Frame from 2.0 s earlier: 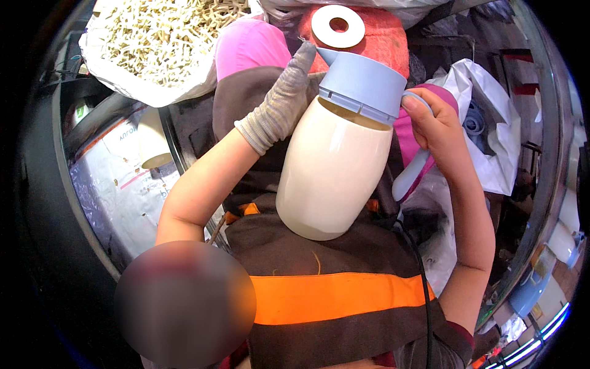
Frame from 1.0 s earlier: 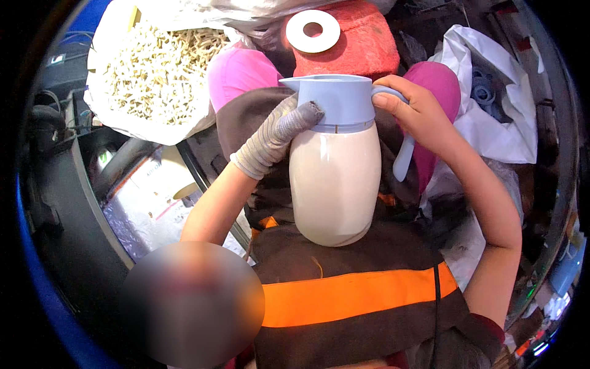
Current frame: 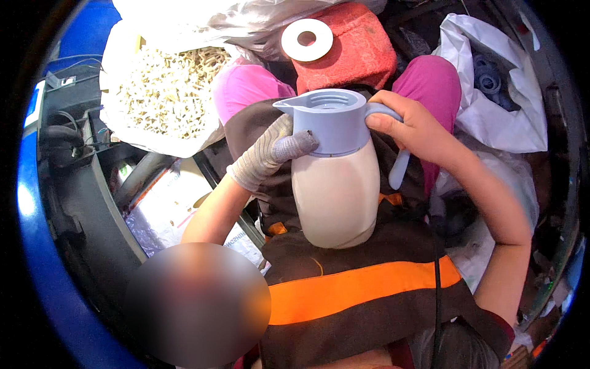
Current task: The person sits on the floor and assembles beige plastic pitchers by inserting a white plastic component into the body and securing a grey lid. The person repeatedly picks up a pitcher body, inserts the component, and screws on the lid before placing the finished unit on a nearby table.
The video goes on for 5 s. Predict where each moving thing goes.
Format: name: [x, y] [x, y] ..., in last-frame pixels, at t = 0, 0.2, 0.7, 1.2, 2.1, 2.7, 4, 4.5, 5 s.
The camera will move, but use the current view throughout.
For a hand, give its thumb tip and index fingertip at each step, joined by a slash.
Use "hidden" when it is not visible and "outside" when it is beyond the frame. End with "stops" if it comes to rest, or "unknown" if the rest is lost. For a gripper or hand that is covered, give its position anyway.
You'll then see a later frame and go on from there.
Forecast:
beige pitcher body: [336, 196] [340, 196] [374, 163] [337, 46] [340, 55] [360, 45] [323, 90] [293, 59] [275, 35]
grey pitcher top with spout and handle: [330, 122] [340, 121] [416, 89] [331, 5] [376, 23] outside [284, 47] [219, 81] [205, 74]
white ring-shaped disc: [307, 40] [307, 40] [314, 34] outside outside outside [310, 37] stops
left hand: [319, 135]/[340, 109] [336, 138]/[355, 108] [330, 48]/[315, 15] outside outside outside [287, 50]/[289, 46] [199, 74]/[229, 63] [188, 70]/[208, 54]
right hand: [369, 118]/[370, 119] [385, 107]/[385, 126] [472, 98]/[470, 128] [365, 11]/[362, 12] [388, 42]/[397, 29] [426, 42]/[431, 37] [340, 8]/[342, 14] outside outside

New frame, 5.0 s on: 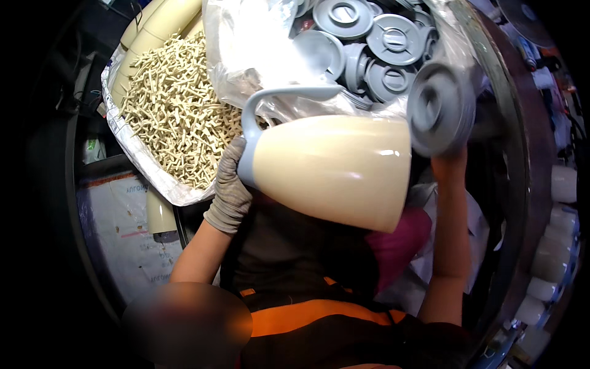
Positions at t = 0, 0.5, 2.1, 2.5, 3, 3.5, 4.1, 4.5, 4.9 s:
beige pitcher body: [332, 171] [336, 222] hidden hidden hidden hidden hidden hidden hidden
grey pitcher top with spout and handle: [249, 157] [252, 190] hidden hidden hidden hidden hidden hidden hidden
round grey screw-on lid: [441, 109] [401, 237] hidden hidden hidden hidden hidden hidden hidden
beige pitcher body: [161, 212] [161, 212] [126, 198] [225, 207] [323, 270] [313, 269] [308, 273] [321, 284] [313, 284]
branched white plastic sprue: hidden hidden [116, 171] [243, 197] [328, 264] hidden hidden hidden hidden
grey pitcher top with spout and handle: hidden hidden hidden hidden hidden hidden hidden [359, 313] [373, 299]
left hand: [234, 141]/[261, 133] [240, 164]/[265, 159] [118, 221]/[124, 209] [167, 198]/[184, 190] [302, 233]/[310, 216] [235, 208]/[216, 195] [303, 207]/[319, 209] [322, 244]/[335, 239] [326, 248]/[346, 237]
right hand: [451, 119]/[438, 101] [396, 256]/[420, 210] [491, 195]/[497, 173] [272, 294]/[302, 204] [331, 313]/[365, 235] [337, 296]/[354, 280] [389, 293]/[384, 295] [371, 301]/[374, 297] [383, 290]/[382, 281]

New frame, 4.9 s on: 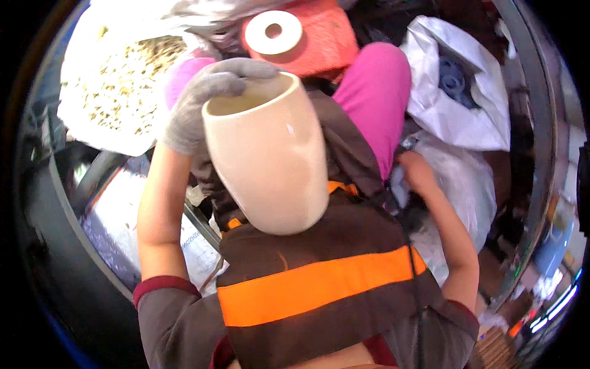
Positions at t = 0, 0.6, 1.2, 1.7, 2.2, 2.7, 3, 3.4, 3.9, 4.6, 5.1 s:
white ring-shaped disc: [274, 32] [274, 32] [274, 32] [274, 32] [274, 32] [274, 32] [274, 32] [274, 32] [279, 29] outside outside
beige pitcher body: [267, 155] [285, 171] [282, 169] [281, 172] [287, 184] [282, 185] [289, 188] [297, 177] [350, 136] [273, 34] [291, 39]
grey pitcher top with spout and handle: [398, 183] [268, 79] [282, 73] [280, 86] [277, 103] [267, 106] [283, 110] [323, 104] [444, 74] outside [352, 13]
left hand: [238, 86]/[271, 71] [207, 73]/[259, 65] [217, 75]/[264, 80] [218, 80]/[268, 79] [255, 110]/[275, 93] [253, 115]/[271, 97] [270, 127]/[273, 101] [255, 65]/[279, 55] [299, 34]/[284, 11] outside outside
right hand: [406, 169]/[400, 157] [334, 66]/[319, 57] [346, 71]/[333, 62] [341, 76]/[329, 64] [338, 90]/[328, 77] [328, 92]/[320, 81] [337, 86]/[322, 93] [366, 86]/[385, 113] [479, 92]/[465, 117] outside/[345, 13] [349, 31]/[363, 22]

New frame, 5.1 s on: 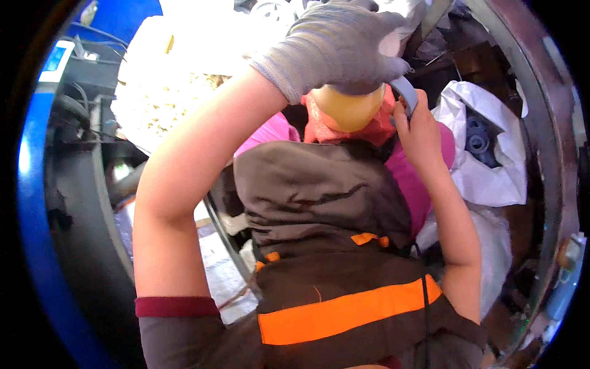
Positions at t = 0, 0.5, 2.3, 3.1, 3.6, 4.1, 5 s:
white ring-shaped disc: [383, 42] [369, 44] hidden hidden hidden hidden hidden
beige pitcher body: [348, 106] [348, 112] [330, 80] [322, 81] [332, 98] [338, 117] [352, 174]
grey pitcher top with spout and handle: [398, 88] [378, 83] [260, 87] [250, 91] [263, 105] [269, 119] [310, 107]
round grey screw-on lid: hidden hidden hidden outside [395, 77] [410, 109] [397, 232]
left hand: [395, 54]/[387, 6] [387, 54]/[374, 11] [248, 71]/[271, 66] [240, 78]/[256, 72] [253, 82]/[274, 77] [261, 96]/[279, 91] [290, 89]/[314, 75]
right hand: [395, 104]/[406, 96] [389, 109]/[404, 94] outside outside [398, 103]/[400, 48] [406, 142]/[407, 79] [384, 142]/[398, 88]

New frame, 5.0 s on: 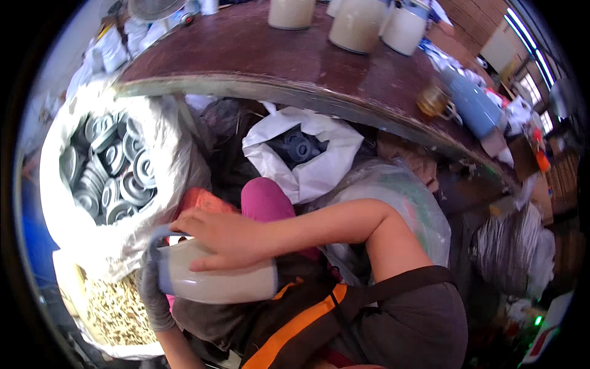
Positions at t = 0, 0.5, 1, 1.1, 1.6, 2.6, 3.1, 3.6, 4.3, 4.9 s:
beige pitcher body: [221, 275] [294, 57] [316, 29] [309, 14] outside hidden hidden hidden hidden hidden
grey pitcher top with spout and handle: [163, 266] outside outside outside hidden hidden hidden hidden hidden hidden
round grey screw-on lid: [274, 279] [300, 139] [312, 63] [305, 42] hidden hidden hidden hidden hidden hidden
beige pitcher body: outside outside outside outside outside [130, 314] [227, 284] [240, 287] [245, 293] [247, 303]
left hand: [152, 262]/[159, 242] [175, 244]/[181, 237] [199, 270]/[202, 264] [187, 274]/[189, 267] [152, 363]/[148, 365] [132, 347]/[127, 339] [198, 268]/[205, 257] [212, 276]/[209, 273] [139, 291]/[133, 282] [197, 277]/[214, 267]
right hand: [197, 254]/[181, 221] [376, 15]/outside [339, 10]/outside [330, 20]/[339, 5] [286, 71]/[289, 68] [208, 190]/[207, 188] [250, 299]/[194, 250] [237, 281]/[220, 258] [223, 298]/[222, 283] [367, 244]/[374, 236]

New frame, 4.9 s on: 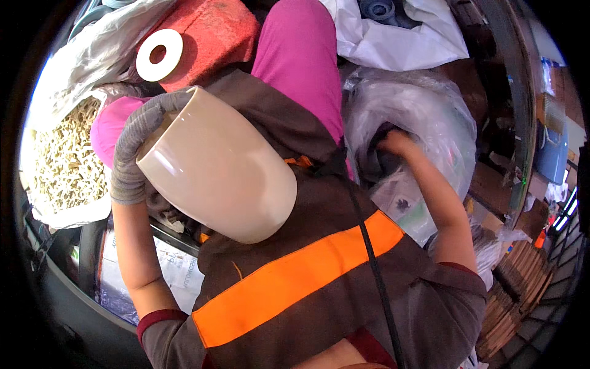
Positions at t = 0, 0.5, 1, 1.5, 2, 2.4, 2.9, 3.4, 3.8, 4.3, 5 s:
beige pitcher body: [219, 166] [222, 167] [235, 163] [256, 156] [263, 155] [263, 156] [269, 163] [273, 176] [282, 141] [183, 49] [178, 44]
grey pitcher top with spout and handle: hidden hidden [372, 155] [218, 44] [227, 59] [227, 64] [218, 86] [226, 96] [272, 44] [143, 7] [132, 15]
left hand: [149, 115]/[186, 99] [153, 106]/[192, 97] [174, 104]/[207, 95] [139, 101]/[199, 77] [156, 88]/[203, 70] [156, 85]/[204, 65] [188, 105]/[213, 75] [197, 129]/[223, 81] [188, 52]/[163, 26] unknown
right hand: [380, 143]/[389, 140] [387, 141]/[395, 136] [386, 144]/[395, 134] [309, 26]/[290, 15] [312, 41]/[296, 28] [308, 46]/[295, 31] [296, 62]/[288, 41] [303, 44]/[313, 97] [364, 16]/[371, 70] outside [215, 22]/[228, 4]

